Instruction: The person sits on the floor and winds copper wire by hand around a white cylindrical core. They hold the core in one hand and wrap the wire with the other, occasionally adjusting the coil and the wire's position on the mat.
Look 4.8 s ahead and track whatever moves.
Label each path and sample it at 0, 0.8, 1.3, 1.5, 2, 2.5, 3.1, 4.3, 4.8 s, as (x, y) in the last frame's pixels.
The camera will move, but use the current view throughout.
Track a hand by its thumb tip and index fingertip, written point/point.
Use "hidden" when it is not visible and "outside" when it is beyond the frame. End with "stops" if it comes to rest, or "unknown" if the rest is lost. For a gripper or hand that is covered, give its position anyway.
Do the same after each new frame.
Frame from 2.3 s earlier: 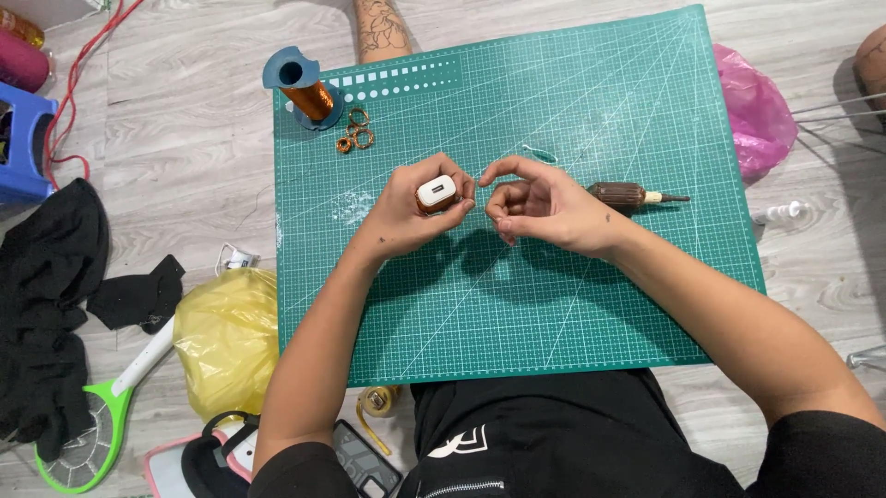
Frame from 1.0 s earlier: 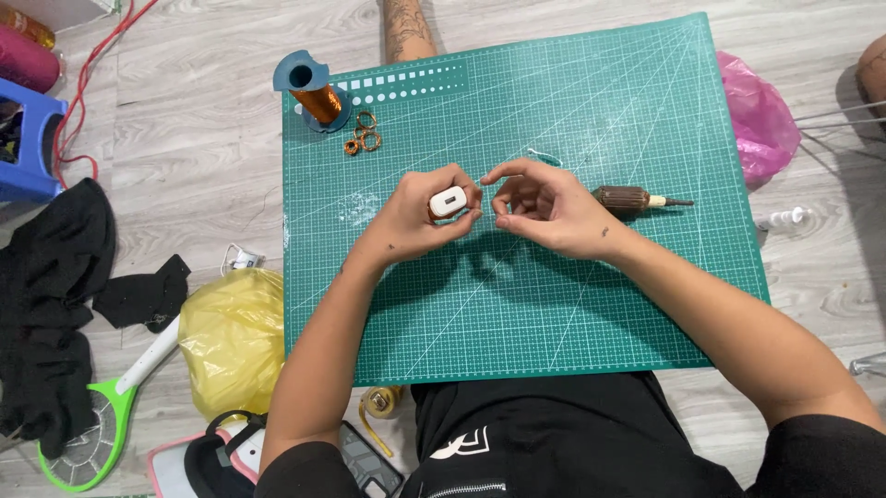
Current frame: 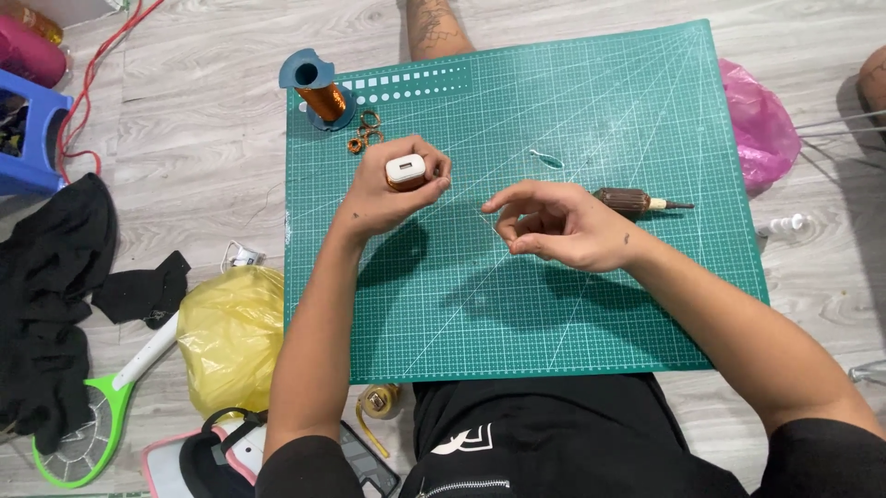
white USB charger core wound with copper wire: (406, 173) (385, 156) (384, 150) (380, 150) (470, 201) (459, 181) (482, 197) (479, 193) (447, 158)
left hand: (446, 186)/(432, 183) (425, 167)/(414, 164) (422, 159)/(409, 156) (429, 165)/(413, 158) (494, 215)/(490, 205) (469, 203)/(485, 173) (485, 213)/(493, 173) (490, 203)/(489, 175) (450, 152)/(463, 145)
right hand: (514, 240)/(485, 205) (522, 243)/(491, 211) (526, 250)/(497, 219) (550, 239)/(527, 200) (509, 222)/(491, 174) (512, 204)/(505, 199) (516, 196)/(514, 191) (537, 176)/(524, 172) (538, 170)/(525, 167)

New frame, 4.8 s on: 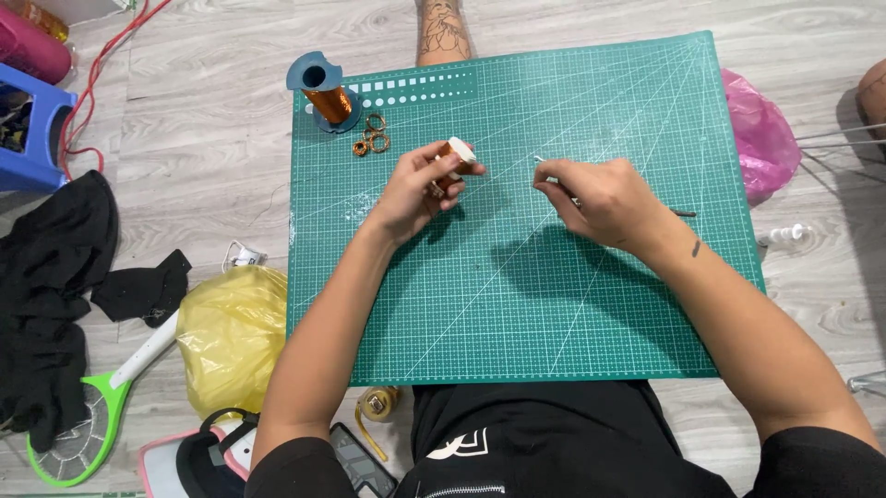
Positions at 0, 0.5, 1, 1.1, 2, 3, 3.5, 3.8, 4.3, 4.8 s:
white USB charger core wound with copper wire: (454, 159) (450, 162) (483, 197) (494, 207) (482, 182) (490, 196) (506, 213) (508, 215) (495, 211) (495, 216)
left hand: (457, 153)/(470, 147) (449, 153)/(466, 148) (497, 203)/(497, 181) (505, 218)/(508, 193) (502, 193)/(508, 159) (509, 207)/(509, 177) (516, 232)/(516, 193) (515, 232)/(513, 193) (515, 230)/(503, 191) (488, 225)/(515, 201)
right hand: (546, 172)/(532, 169) (551, 169)/(536, 166) (532, 197)/(517, 191) (535, 195)/(520, 188) (538, 184)/(525, 184) (524, 199)/(517, 202) (526, 192)/(524, 192) (528, 193)/(523, 192) (528, 191)/(523, 190) (530, 208)/(528, 216)

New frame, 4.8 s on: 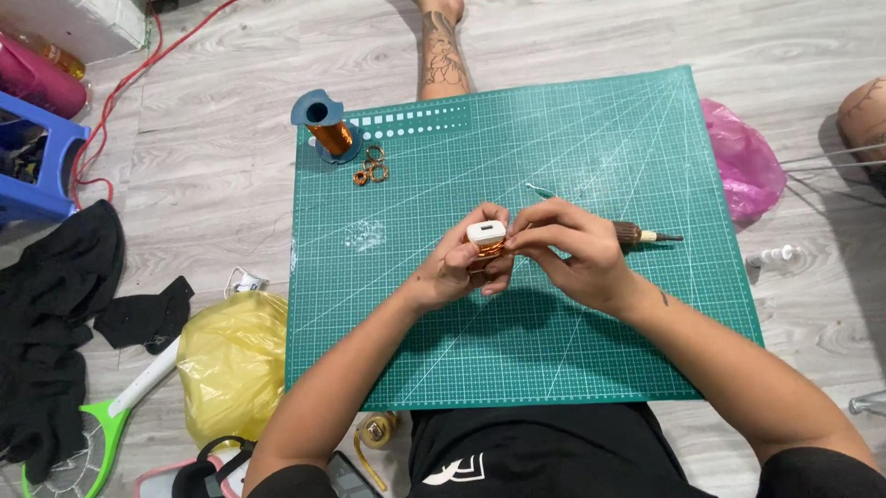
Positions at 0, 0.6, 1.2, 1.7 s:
left hand: (479, 251)/(505, 228) (480, 224)/(512, 219) (481, 211)/(510, 216) (486, 214)/(516, 220)
right hand: (517, 236)/(515, 243) (519, 221)/(513, 216) (520, 226)/(509, 225) (516, 238)/(511, 223)

